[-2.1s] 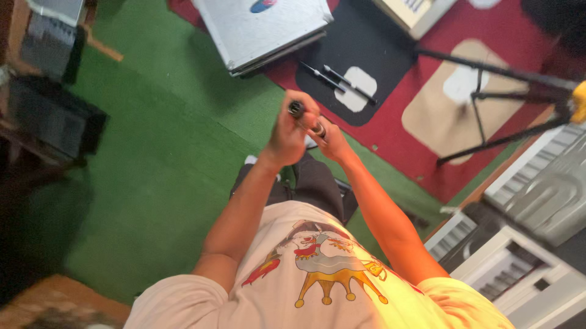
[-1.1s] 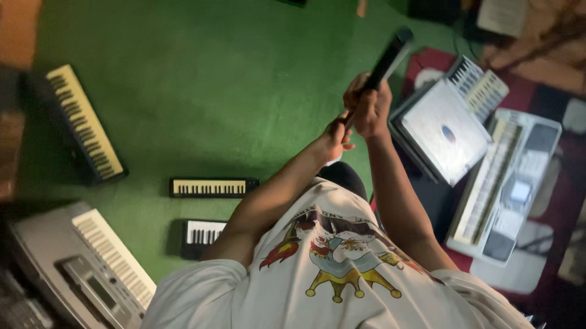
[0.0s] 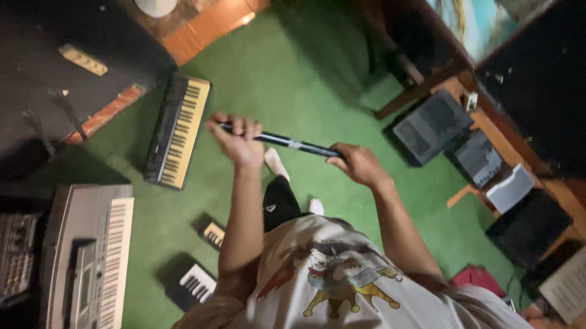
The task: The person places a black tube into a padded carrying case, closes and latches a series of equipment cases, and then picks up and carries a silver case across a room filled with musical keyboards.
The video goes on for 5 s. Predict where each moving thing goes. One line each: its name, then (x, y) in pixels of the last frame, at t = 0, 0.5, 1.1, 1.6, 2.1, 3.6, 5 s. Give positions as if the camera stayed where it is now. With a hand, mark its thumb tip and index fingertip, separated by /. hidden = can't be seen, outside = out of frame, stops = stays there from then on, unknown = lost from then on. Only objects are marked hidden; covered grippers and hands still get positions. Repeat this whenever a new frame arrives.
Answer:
black tube with white label: (289, 143) (292, 0) outside outside outside outside outside
left hand: (204, 123)/(225, 121) outside outside outside outside outside outside
right hand: (327, 162)/(333, 153) (332, 38)/(339, 37) outside outside outside outside outside

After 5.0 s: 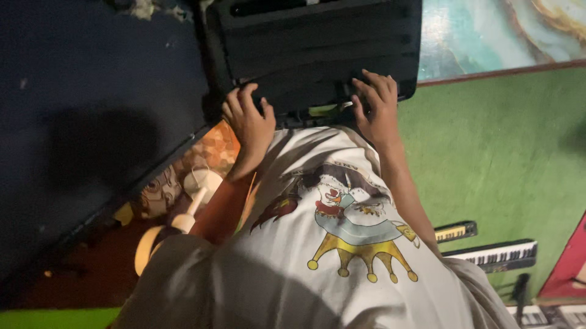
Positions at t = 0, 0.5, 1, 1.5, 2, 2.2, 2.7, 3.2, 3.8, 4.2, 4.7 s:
left hand: (263, 101)/(254, 85) (261, 113)/(249, 90) (272, 106)/(250, 80) (257, 113)/(250, 96) (344, 90)/(345, 74) (394, 106)/(403, 89) (512, 196)/(527, 189) (564, 220)/(569, 220) outside outside outside
right hand: (355, 97)/(354, 80) (274, 111)/(255, 90) (272, 109)/(258, 82) (286, 105)/(270, 94) (353, 88)/(354, 75) (404, 104)/(410, 93) (508, 200)/(524, 196) (552, 225)/(558, 223) outside outside outside

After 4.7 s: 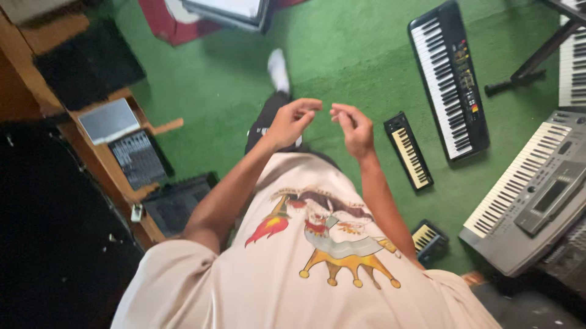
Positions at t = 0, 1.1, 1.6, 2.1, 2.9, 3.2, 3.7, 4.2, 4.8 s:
black tube with white label: hidden outside outside outside outside outside (304, 73) (322, 199) (286, 275)
left hand: (312, 114)/(319, 105) outside outside outside outside outside (305, 130)/(296, 157) (348, 235)/(355, 252) (324, 292)/(332, 306)
right hand: (341, 117)/(334, 109) outside outside outside outside outside outside (281, 140)/(282, 132) (238, 239)/(238, 231)

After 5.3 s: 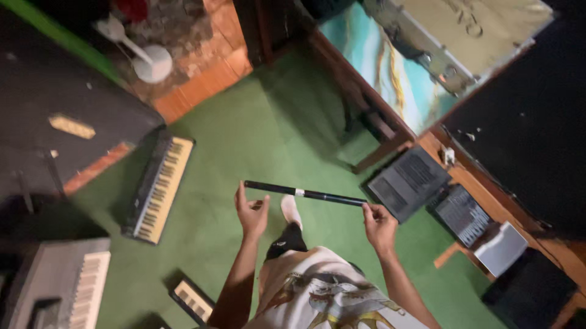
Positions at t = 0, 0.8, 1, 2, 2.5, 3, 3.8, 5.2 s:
black tube with white label: (305, 194) (286, 32) outside outside outside outside outside hidden
left hand: (266, 197)/(239, 181) (243, 16)/outside outside outside outside outside outside (273, 258)/(270, 272)
right hand: (366, 206)/(366, 207) (339, 52)/(340, 56) (338, 20)/(338, 24) outside outside outside outside (262, 259)/(266, 273)

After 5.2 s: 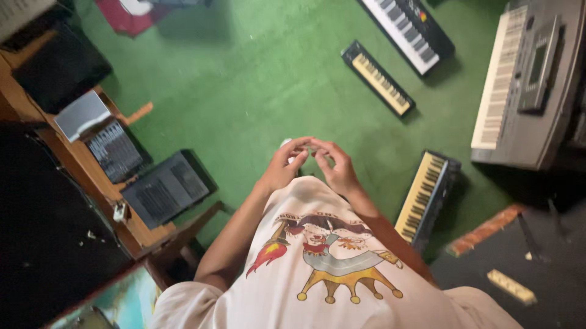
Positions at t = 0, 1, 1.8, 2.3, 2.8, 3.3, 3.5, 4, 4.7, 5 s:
left hand: (306, 154)/(311, 139) outside outside outside outside outside outside outside outside outside
right hand: (317, 155)/(315, 140) outside outside outside outside outside outside outside outside outside

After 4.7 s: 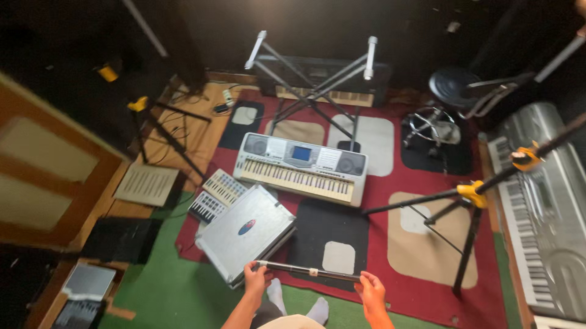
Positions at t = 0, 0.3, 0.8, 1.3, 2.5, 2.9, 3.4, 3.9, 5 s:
black tube with silver tip: (309, 271) (286, 270) (192, 315) outside outside hidden hidden hidden hidden
left hand: (265, 265)/(258, 260) (240, 280)/(230, 278) outside outside outside unknown
right hand: (361, 270)/(360, 266) (336, 255)/(335, 250) (237, 267)/(234, 262) outside outside unknown

